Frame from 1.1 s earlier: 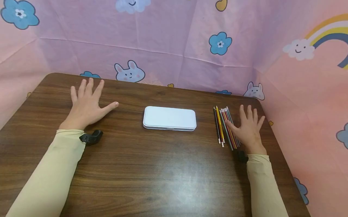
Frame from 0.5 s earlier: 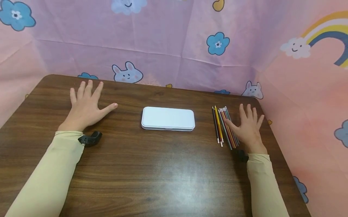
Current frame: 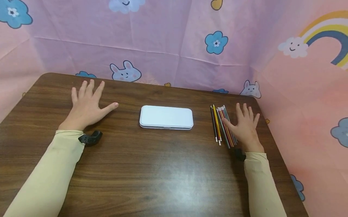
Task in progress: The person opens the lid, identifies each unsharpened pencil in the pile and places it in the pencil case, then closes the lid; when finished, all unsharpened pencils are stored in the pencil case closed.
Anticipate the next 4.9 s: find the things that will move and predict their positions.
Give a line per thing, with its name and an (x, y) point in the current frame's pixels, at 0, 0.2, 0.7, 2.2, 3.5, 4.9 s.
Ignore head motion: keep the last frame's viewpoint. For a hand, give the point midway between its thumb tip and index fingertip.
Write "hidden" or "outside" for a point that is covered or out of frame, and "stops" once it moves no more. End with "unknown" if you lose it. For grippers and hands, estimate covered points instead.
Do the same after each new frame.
left hand: (104, 91) (107, 93) (121, 99) (143, 118) stops
right hand: (224, 111) (224, 111) (214, 112) (172, 123) (182, 109) (185, 99)

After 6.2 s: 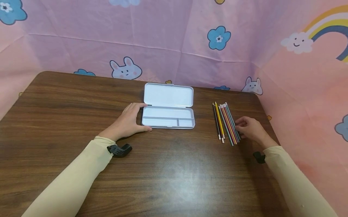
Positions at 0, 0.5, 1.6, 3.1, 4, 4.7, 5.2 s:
blue striped pencil: (233, 121) (234, 121) (223, 110) (167, 117) hidden hidden hidden
right hand: (230, 125) (230, 126) (224, 118) (169, 116) (231, 124) (228, 126) (229, 124)

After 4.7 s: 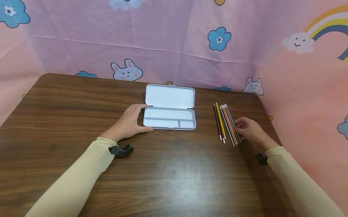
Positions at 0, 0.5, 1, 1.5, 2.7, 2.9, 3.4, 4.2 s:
green striped pencil: (233, 123) (235, 122) (237, 122) (236, 122) (190, 110) (176, 110) (169, 114) (168, 117)
right hand: (229, 126) (231, 124) (233, 125) (233, 126) (193, 114) (180, 114) (172, 114) (170, 116)

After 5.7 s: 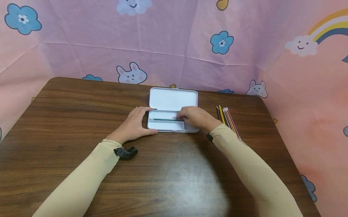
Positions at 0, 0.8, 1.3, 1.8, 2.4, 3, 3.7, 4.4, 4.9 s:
red striped pencil: (234, 126) (234, 126) (234, 126) (237, 127) (240, 126) (240, 126) (242, 116) (182, 111) (173, 113)
right hand: (173, 118) (230, 120) (230, 129) (233, 129) (236, 130) (237, 129) (239, 124) (185, 114) (175, 116)

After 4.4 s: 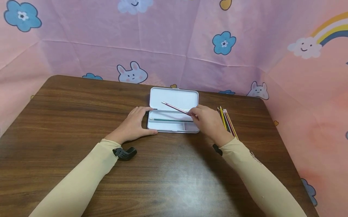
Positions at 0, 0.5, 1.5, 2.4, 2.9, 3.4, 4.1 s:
red striped pencil: (182, 112) (173, 114) (173, 119) stops
right hand: (185, 115) (175, 116) (174, 117) (226, 118) (229, 129) (228, 130) (231, 131)

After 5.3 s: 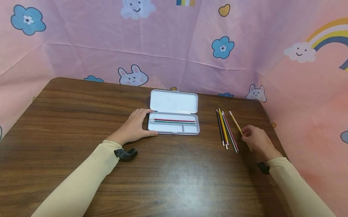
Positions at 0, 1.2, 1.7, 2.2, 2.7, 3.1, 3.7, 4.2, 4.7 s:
yellow-orange striped pencil: (241, 131) (207, 113) (188, 113) (174, 116) stops
right hand: (237, 135) (208, 118) (189, 117) (177, 118) (174, 117) (173, 117) (176, 117) (220, 116) (226, 130)

